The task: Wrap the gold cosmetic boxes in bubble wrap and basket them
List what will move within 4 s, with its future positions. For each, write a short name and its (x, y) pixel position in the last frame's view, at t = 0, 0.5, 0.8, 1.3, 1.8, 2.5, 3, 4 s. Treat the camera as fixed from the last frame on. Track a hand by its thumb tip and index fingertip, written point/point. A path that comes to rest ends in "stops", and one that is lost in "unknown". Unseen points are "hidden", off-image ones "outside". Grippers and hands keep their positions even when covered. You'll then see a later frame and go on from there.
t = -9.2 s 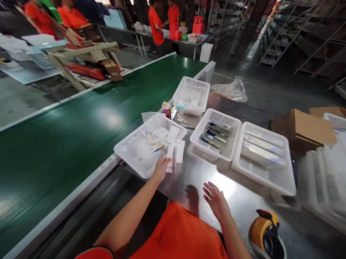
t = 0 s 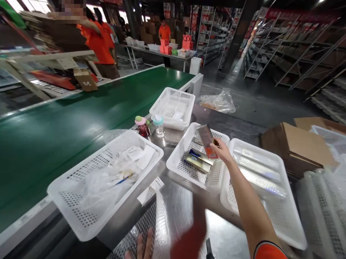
gold cosmetic box: (208, 141) (187, 237) outside (182, 223) (162, 223) (159, 227) (161, 238) (161, 224)
gold cosmetic box with blue end: (197, 163) (197, 163) (197, 163) (197, 163) (197, 163) (197, 163) (197, 163) (194, 156)
right hand: (210, 144)/(209, 141) (200, 235)/(183, 225) outside/(156, 240) (187, 223)/(185, 219) (167, 239)/(172, 220) (163, 241)/(171, 218) (189, 230)/(190, 223) (193, 166)/(199, 162)

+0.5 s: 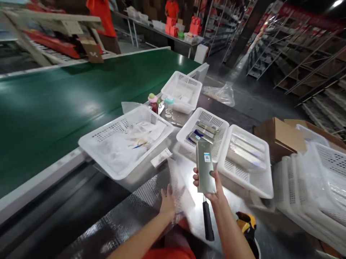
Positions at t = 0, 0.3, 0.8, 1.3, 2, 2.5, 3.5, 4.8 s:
bubble wrap sheet: (143, 209) (111, 217) (111, 217) (111, 217) (111, 217) (131, 219) (130, 224) (130, 224)
gold cosmetic box: (205, 166) (173, 186) (190, 177) (174, 177) (171, 180) (173, 187) (173, 178) (173, 181)
gold cosmetic box with blue end: (197, 140) (197, 140) (197, 140) (197, 140) (197, 140) (197, 140) (199, 134) (163, 185)
right hand: (211, 170)/(197, 169) (176, 194)/(176, 180) (193, 178)/(190, 177) (177, 188)/(180, 178) (173, 190)/(178, 177) (192, 185)/(192, 182) (199, 141)/(203, 139) (163, 196)/(166, 186)

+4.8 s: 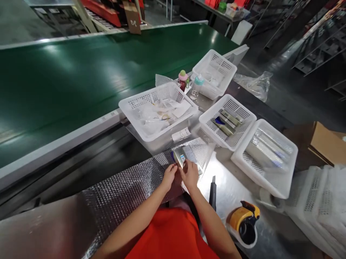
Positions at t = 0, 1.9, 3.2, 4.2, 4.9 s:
left hand: (180, 164)/(180, 165) (186, 164)/(182, 165) (184, 168)/(181, 166) (175, 159)/(178, 163) unknown
right hand: (181, 166)/(184, 160) (194, 174)/(199, 165) (185, 178)/(180, 180) (183, 167)/(192, 157) (193, 160)/(199, 152)

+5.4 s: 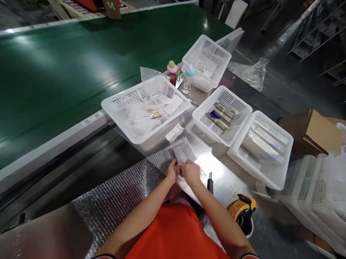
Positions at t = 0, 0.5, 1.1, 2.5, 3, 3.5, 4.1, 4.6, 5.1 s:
bubble wrap sheet: (149, 178) (145, 181) (146, 178) (152, 177) (159, 170) (148, 175) (149, 179) (147, 184) (141, 187)
gold cosmetic box: (188, 152) (190, 157) (185, 151) (194, 153) (190, 159) (175, 157) (197, 152) (195, 159) (180, 161)
gold cosmetic box with blue end: (180, 155) (182, 160) (178, 154) (199, 150) (194, 155) (183, 153) (204, 147) (188, 162) (173, 163)
right hand: (185, 166)/(184, 169) (175, 176)/(172, 168) (181, 165)/(191, 149) (192, 161)/(191, 151) (185, 166)/(186, 157) (179, 171)/(189, 153) (198, 159)/(208, 145) (187, 168)/(191, 157) (173, 174)/(181, 160)

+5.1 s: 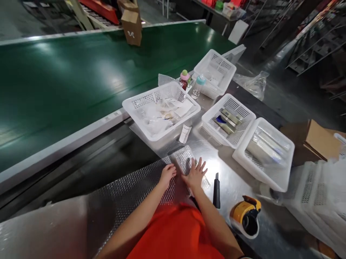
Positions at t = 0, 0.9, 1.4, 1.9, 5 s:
bubble wrap sheet: (151, 183) (155, 182) (155, 186) (161, 178) (202, 163)
gold cosmetic box: (189, 160) (198, 162) (185, 164) (195, 159) (204, 168)
gold cosmetic box with blue end: (182, 163) (203, 159) (191, 160) (200, 156) (207, 161)
left hand: (177, 166)/(176, 166) (180, 169)/(181, 165) (183, 167)/(180, 163) (186, 181)/(188, 169) (202, 160)/(204, 158)
right hand: (182, 173)/(190, 160) (196, 170)/(195, 159) (185, 175)/(189, 162) (203, 173)/(210, 163) unknown

